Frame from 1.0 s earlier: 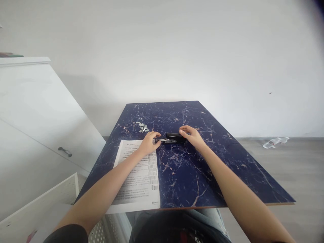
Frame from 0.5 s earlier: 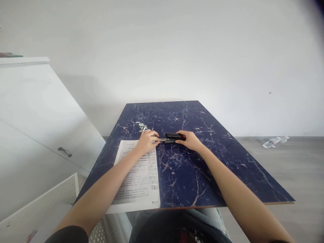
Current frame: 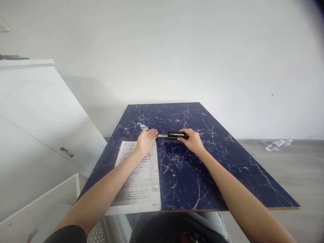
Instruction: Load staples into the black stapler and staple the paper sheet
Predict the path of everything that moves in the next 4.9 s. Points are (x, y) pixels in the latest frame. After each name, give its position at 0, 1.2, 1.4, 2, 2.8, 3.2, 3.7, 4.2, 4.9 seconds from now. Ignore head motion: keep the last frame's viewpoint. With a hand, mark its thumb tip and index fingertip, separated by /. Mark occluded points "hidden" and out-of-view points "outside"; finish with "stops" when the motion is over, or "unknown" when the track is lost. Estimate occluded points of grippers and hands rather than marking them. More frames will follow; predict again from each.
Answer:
short silver staple strip: hidden hidden hidden hidden (148, 132) (153, 132) (163, 140) (166, 144) (197, 131)
left hand: (146, 128)/(154, 128) (145, 128)/(157, 130) (146, 128)/(158, 131) (146, 129)/(158, 129) (149, 132)/(149, 125) (153, 134)/(154, 126) (161, 139)/(164, 132) (166, 146)/(168, 139) (150, 130)/(151, 136)
right hand: (179, 138)/(179, 133) (178, 141)/(171, 139) (179, 142)/(171, 140) (175, 145)/(167, 144) (178, 142)/(178, 137) (177, 144)/(177, 139) (175, 139)/(177, 132) (168, 148)/(166, 143) (198, 130)/(200, 128)

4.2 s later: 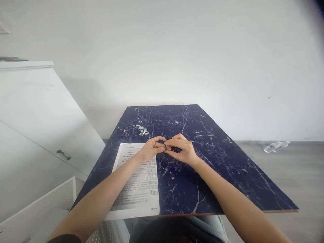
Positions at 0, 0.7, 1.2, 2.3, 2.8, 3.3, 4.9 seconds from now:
black stapler with orange button: (175, 146) (175, 146) (175, 146) (176, 143) (176, 143) (176, 142) (225, 158)
short silver staple strip: (165, 146) (196, 133) stops
left hand: (165, 149)/(167, 141) (149, 132)/(151, 138) (151, 135)/(151, 140) (164, 149)/(164, 145) (164, 149)/(164, 143) (163, 148)/(163, 144) (160, 154)/(162, 158)
right hand: (167, 151)/(166, 146) (197, 132)/(199, 131) (198, 128)/(198, 128) (180, 148)/(179, 143) (180, 148)/(179, 143) (180, 148)/(180, 143) (222, 156)/(225, 152)

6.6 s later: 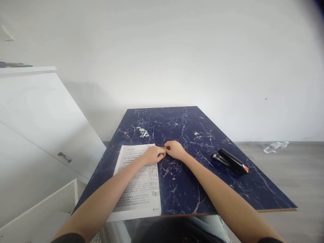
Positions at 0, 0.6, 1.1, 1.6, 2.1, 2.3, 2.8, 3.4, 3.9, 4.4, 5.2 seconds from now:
black stapler with orange button: (230, 161) (230, 161) (230, 161) (222, 157) (214, 154) (184, 149) (162, 143) (171, 144) stops
left hand: (162, 155)/(163, 160) (162, 155)/(163, 159) (161, 155)/(163, 160) (161, 155)/(162, 159) (160, 155)/(162, 160) (160, 154)/(163, 159) (160, 144)/(162, 140) (163, 146)/(164, 142) (161, 145)/(162, 141) (162, 146)/(163, 142) (157, 147)/(159, 146)
right hand: (165, 149)/(169, 152) (165, 149)/(169, 152) (179, 151)/(183, 151) unknown

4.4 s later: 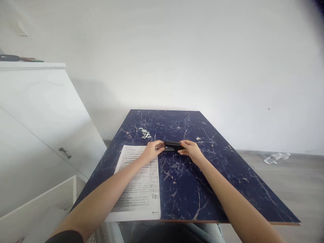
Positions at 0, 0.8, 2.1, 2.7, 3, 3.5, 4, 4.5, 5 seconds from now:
silver staple strip: hidden hidden hidden hidden (143, 133) (153, 135) (159, 141) (165, 146) (166, 147)
left hand: (165, 148)/(166, 145) (159, 149)/(162, 148) (144, 138)/(144, 135) (141, 137)/(144, 132) (142, 134)/(145, 133) (154, 136)/(156, 134) (160, 141)/(160, 140) (164, 147)/(165, 145) (165, 147)/(166, 146)
right hand: (180, 141)/(180, 143) (176, 149)/(178, 145) (181, 149)/(183, 145) stops

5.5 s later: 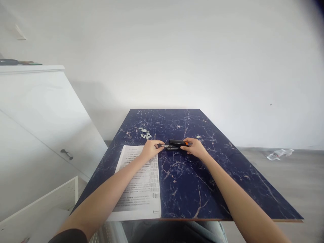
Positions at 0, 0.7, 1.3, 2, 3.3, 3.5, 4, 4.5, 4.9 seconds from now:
silver staple strip: (165, 146) (161, 142) (160, 141) (162, 144) (168, 146) stops
left hand: (164, 147)/(164, 146) (163, 145)/(163, 141) (163, 144)/(162, 140) (164, 145)/(164, 143) (171, 149)/(170, 144) (171, 149)/(169, 145) (164, 147)/(165, 147) stops
right hand: (181, 147)/(182, 144) (181, 148)/(182, 145) (181, 147)/(183, 144) (181, 147)/(183, 144) (173, 146)/(172, 145) (171, 146)/(171, 145) (181, 143)/(181, 140) stops

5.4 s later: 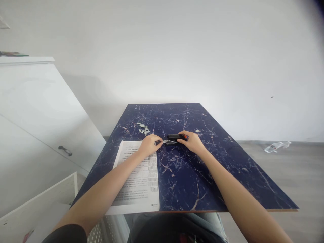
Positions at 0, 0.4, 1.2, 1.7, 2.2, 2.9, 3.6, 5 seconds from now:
black stapler with orange button: (176, 139) (176, 139) (176, 139) (176, 139) (176, 138) (177, 138) (177, 138) (215, 151)
left hand: (163, 143)/(164, 143) (162, 144)/(165, 140) (161, 142)/(162, 140) (162, 141)/(162, 140) (165, 146)/(166, 140) (167, 149)/(168, 141) (161, 139)/(163, 138) (165, 149)/(167, 150)
right hand: (179, 139)/(178, 136) (179, 139)/(178, 136) (178, 141)/(178, 133) (179, 141)/(178, 136) (178, 141)/(178, 134) (178, 141)/(179, 134) (184, 133)/(183, 133) (216, 151)/(218, 145)

